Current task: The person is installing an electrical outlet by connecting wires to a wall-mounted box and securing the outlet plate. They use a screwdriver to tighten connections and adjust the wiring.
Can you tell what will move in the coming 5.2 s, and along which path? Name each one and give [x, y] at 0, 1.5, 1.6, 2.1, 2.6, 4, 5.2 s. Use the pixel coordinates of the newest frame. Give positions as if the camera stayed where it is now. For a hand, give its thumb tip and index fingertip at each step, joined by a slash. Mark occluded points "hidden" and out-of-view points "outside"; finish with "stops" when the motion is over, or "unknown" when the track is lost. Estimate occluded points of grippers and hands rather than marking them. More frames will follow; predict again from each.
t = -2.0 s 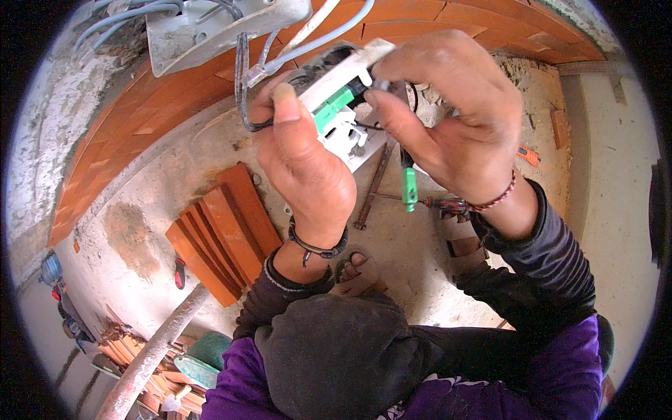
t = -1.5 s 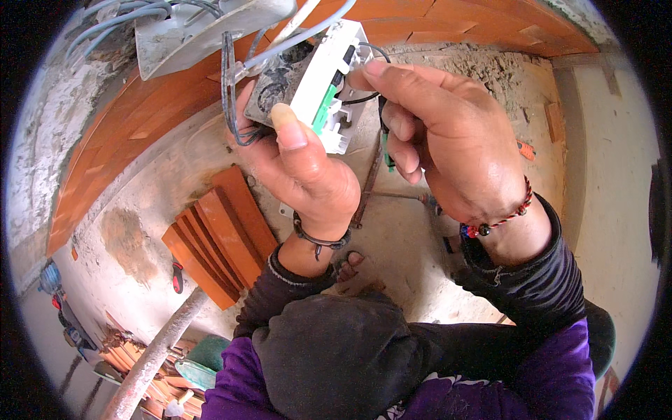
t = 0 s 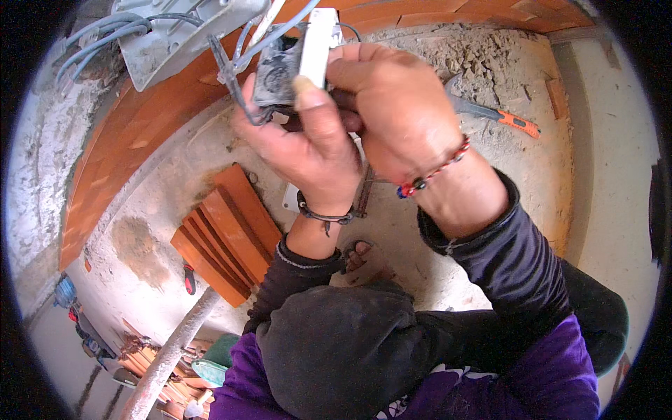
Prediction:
white outlet box with green fiber connectors: [302, 65] [344, 83] [343, 84] [340, 73] [346, 65] [327, 42] [327, 49]
screwdriver with red and black handle: [420, 183] [420, 183] [420, 183] [420, 183] [404, 183] [312, 105] [306, 109]
left hand: [302, 82]/[258, 74] [262, 53]/[303, 41] [262, 55]/[300, 41] [272, 59]/[288, 41] [253, 66]/[296, 31] [235, 64]/[296, 5] [249, 69]/[294, 21]
right hand: [315, 65]/[313, 75] [339, 69]/[343, 34] [336, 70]/[342, 38] [328, 64]/[328, 32] [397, 153]/[399, 141] [317, 121]/[292, 105] [310, 117]/[281, 99]

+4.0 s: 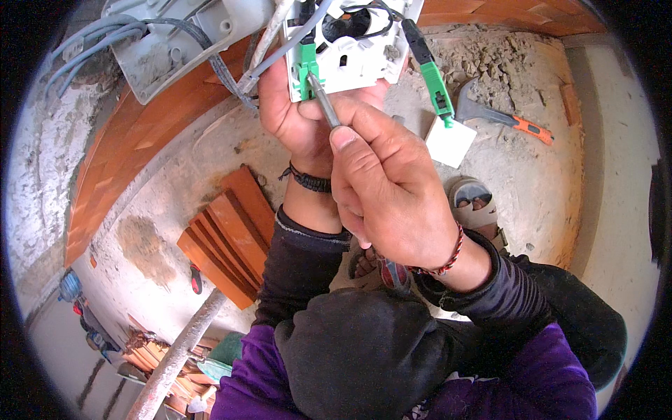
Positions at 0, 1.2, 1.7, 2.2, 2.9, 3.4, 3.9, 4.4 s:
white outlet box with green fiber connectors: [346, 44] [347, 52] [338, 52] [334, 53] [341, 57] [330, 51] [340, 53] [328, 46]
screwdriver with red and black handle: [330, 113] [323, 118] [317, 115] [319, 112] [399, 165] [435, 192] stops
left hand: [245, 66]/[312, 2] [261, 72]/[310, 19] [255, 71]/[302, 22] [283, 68]/[291, 29] [267, 64]/[297, 17] [283, 73]/[328, 38] [297, 68]/[305, 38] [279, 67]/[319, 34]
right hand: [336, 132]/[307, 112] [328, 128]/[296, 105] [326, 135]/[300, 117] [330, 138]/[313, 135] [403, 148]/[403, 143] [349, 77]/[351, 80] [362, 62]/[357, 71] [342, 60]/[341, 65]

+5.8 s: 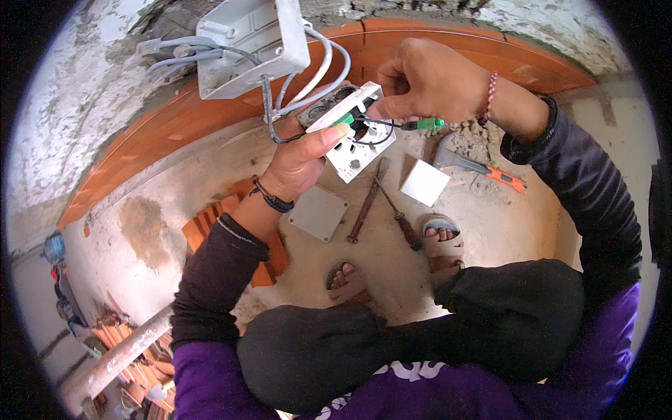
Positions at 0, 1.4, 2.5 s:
white outlet box with green fiber connectors: [352, 131] [338, 147] [343, 147]
left hand: [333, 132]/[348, 95] [306, 134]/[341, 116] [330, 134]/[346, 107]
right hand: [379, 111]/[403, 106] [367, 118]/[385, 137] [386, 121]/[397, 121]

